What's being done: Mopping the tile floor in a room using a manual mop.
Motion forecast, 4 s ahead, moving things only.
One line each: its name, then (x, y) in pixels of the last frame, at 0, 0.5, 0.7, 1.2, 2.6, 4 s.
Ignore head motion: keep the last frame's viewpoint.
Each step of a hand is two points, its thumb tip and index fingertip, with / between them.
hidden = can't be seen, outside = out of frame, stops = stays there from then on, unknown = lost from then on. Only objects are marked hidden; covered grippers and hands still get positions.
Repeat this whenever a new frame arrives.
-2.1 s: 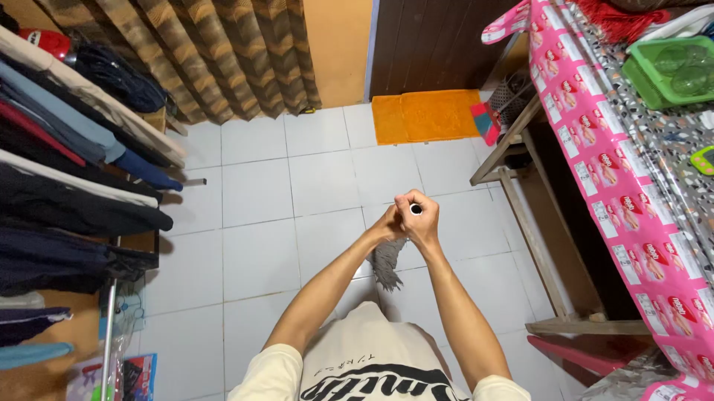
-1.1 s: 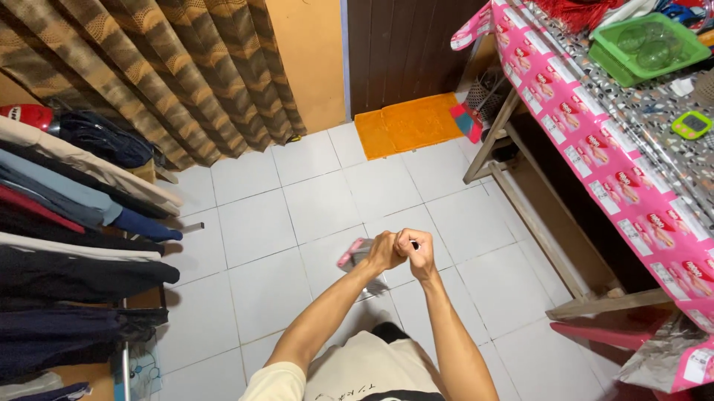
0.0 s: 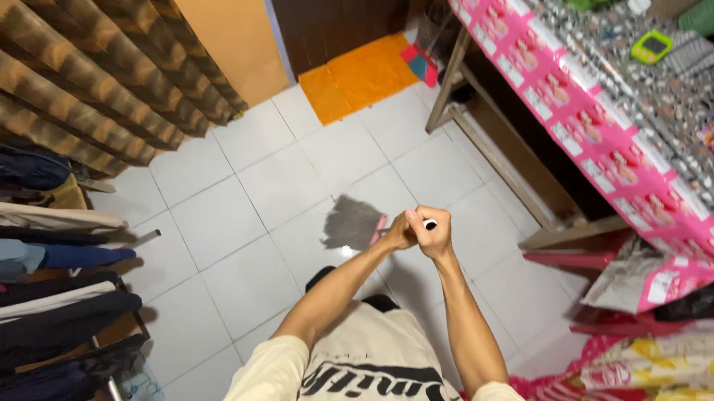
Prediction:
gray string mop with pink clamp: (373, 228) (327, 231) (282, 229) (207, 216) (309, 165) (175, 120)
left hand: (427, 231)/(422, 225) (384, 244)/(382, 230) (341, 241)/(337, 237) (272, 230)/(269, 226) (367, 172)/(366, 173) (242, 129)/(240, 127)
right hand: (410, 211)/(419, 230) (355, 226)/(364, 243) (315, 230)/(323, 246) (240, 226)/(248, 234) (324, 143)/(335, 159) (209, 92)/(224, 111)

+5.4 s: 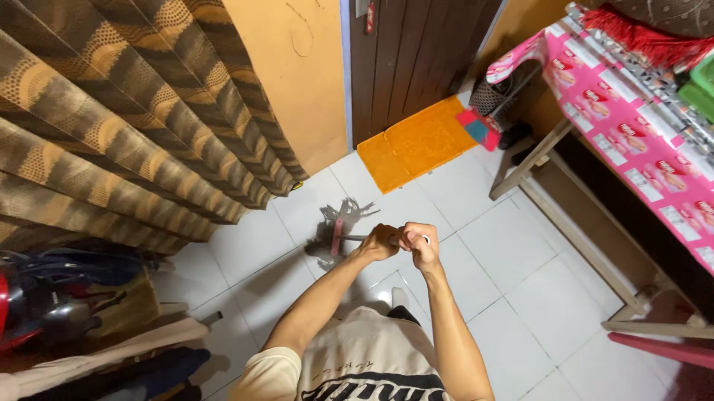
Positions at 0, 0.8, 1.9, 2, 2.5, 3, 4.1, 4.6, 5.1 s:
gray string mop with pink clamp: (347, 236) (294, 255) (394, 250) (384, 264) (395, 320) (455, 323) (553, 211) (587, 197) (489, 289)
left hand: (396, 242)/(394, 243) (352, 246)/(352, 249) (452, 238)/(453, 238) (445, 252)/(444, 250) (448, 297)/(445, 296) (499, 303)/(499, 301) (589, 215)/(577, 212) (634, 214)/(613, 212) (543, 275)/(533, 269)
right hand: (411, 235)/(412, 245) (358, 239)/(364, 250) (474, 221)/(480, 234) (466, 238)/(473, 249) (485, 310)/(489, 322) (523, 312)/(529, 324) (644, 201)/(651, 209) (689, 204)/(690, 210) (584, 270)/(585, 273)

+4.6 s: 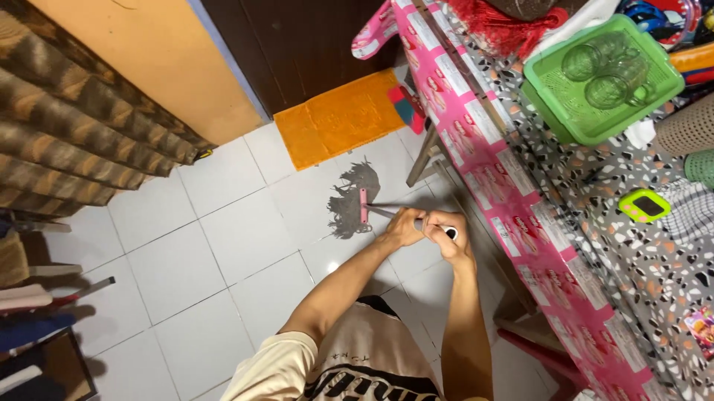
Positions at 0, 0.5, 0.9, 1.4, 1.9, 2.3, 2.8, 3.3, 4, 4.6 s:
gray string mop with pink clamp: (371, 208) (254, 294) (230, 318) (341, 291) (364, 289) (296, 305) (335, 301) (429, 268) (318, 346) (288, 380)
left hand: (434, 228)/(423, 223) (332, 282)/(332, 274) (308, 300)/(303, 288) (393, 277)/(392, 270) (427, 277)/(422, 268) (365, 286)/(358, 269) (397, 286)/(389, 277) (462, 263)/(457, 261) (374, 324)/(372, 315) (348, 348)/(346, 337)
right hand: (430, 229)/(433, 236) (335, 285)/(336, 289) (299, 310)/(303, 317) (374, 303)/(376, 309) (434, 283)/(437, 291) (367, 287)/(373, 296) (400, 289)/(406, 300) (466, 277)/(475, 287) (379, 354)/(385, 360) (346, 383)/(356, 388)

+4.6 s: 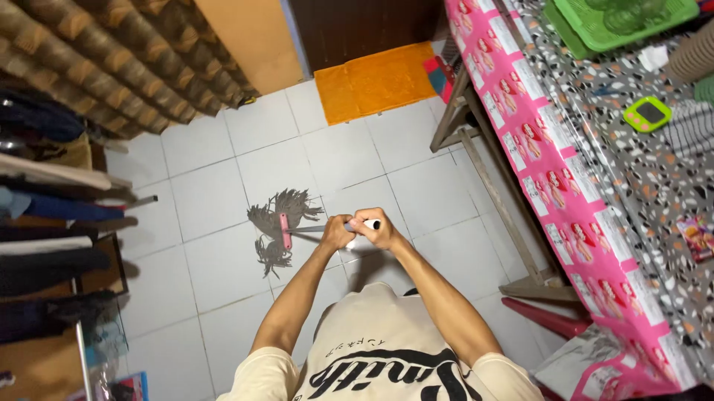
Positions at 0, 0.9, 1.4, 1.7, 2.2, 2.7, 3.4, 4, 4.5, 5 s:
gray string mop with pink clamp: (301, 231) (459, 225) (402, 256) (324, 290) (317, 302) (435, 266) (441, 262) (320, 318) (341, 319) (449, 287)
left hand: (355, 228)/(354, 222) (507, 224)/(498, 223) (456, 247)/(452, 243) (392, 276)/(382, 271) (374, 275)/(370, 277) (480, 244)/(474, 241) (478, 251)/(470, 247) (373, 291)/(375, 284) (393, 282)/(395, 277) (488, 252)/(485, 249)
right hand: (352, 222)/(359, 233) (507, 217)/(519, 229) (465, 243)/(469, 255) (389, 276)/(395, 287) (377, 285)/(388, 293) (487, 256)/(502, 262) (468, 261)/(483, 268) (374, 295)/(379, 304) (396, 295)/(412, 302) (492, 270)/(509, 275)

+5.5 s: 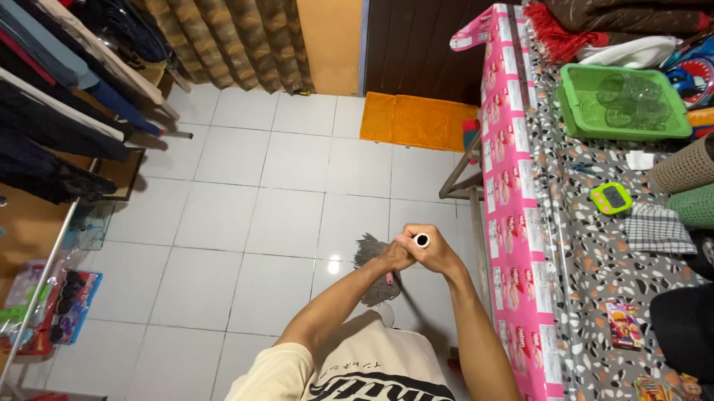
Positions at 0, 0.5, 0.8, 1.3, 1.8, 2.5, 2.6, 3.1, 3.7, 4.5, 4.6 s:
gray string mop with pink clamp: (382, 262) (277, 257) (239, 265) (277, 291) (375, 322) (327, 316) (299, 319) (199, 333) (267, 382) (295, 393) (266, 386)
left hand: (424, 252)/(423, 249) (332, 255)/(329, 255) (307, 272)/(307, 265) (346, 285)/(347, 282) (426, 315)/(426, 311) (376, 319)/(373, 314) (352, 322)/(348, 318) (272, 335)/(273, 332) (338, 365)/(338, 360) (343, 386)/(344, 381) (317, 386)/(318, 384)
right hand: (398, 237)/(409, 249) (310, 252)/(321, 263) (287, 266)/(298, 279) (328, 287)/(342, 300) (405, 331)/(425, 344) (349, 334)/(364, 343) (325, 336)/(339, 345) (250, 348)/(256, 360) (297, 400)/outside outside outside

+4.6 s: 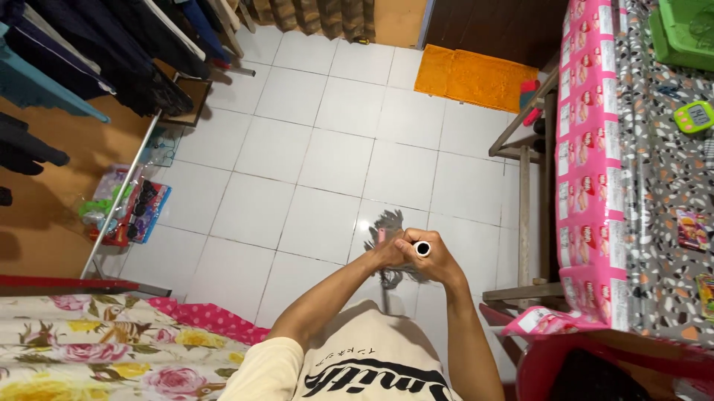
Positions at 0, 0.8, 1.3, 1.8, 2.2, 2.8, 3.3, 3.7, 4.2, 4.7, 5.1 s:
gray string mop with pink clamp: (385, 236) (261, 239) (315, 272) (330, 284) (259, 249) (189, 229) (242, 253) (285, 262) (216, 222) (141, 189) (156, 198)
left hand: (418, 253)/(417, 253) (330, 250)/(330, 253) (374, 282)/(375, 281) (384, 289)/(384, 284) (313, 263)/(315, 262) (258, 244)/(262, 245) (309, 267)/(312, 267) (339, 273)/(339, 269) (277, 245)/(275, 242) (207, 215)/(211, 213) (230, 222)/(233, 222)
right hand: (397, 242)/(409, 254) (321, 242)/(329, 257) (352, 274)/(366, 291) (342, 280)/(353, 296) (271, 258)/(281, 270) (228, 234)/(239, 249) (262, 255)/(275, 271) (281, 252)/(286, 265) (211, 230)/(221, 242) (170, 193)/(178, 208) (176, 197)/(187, 214)

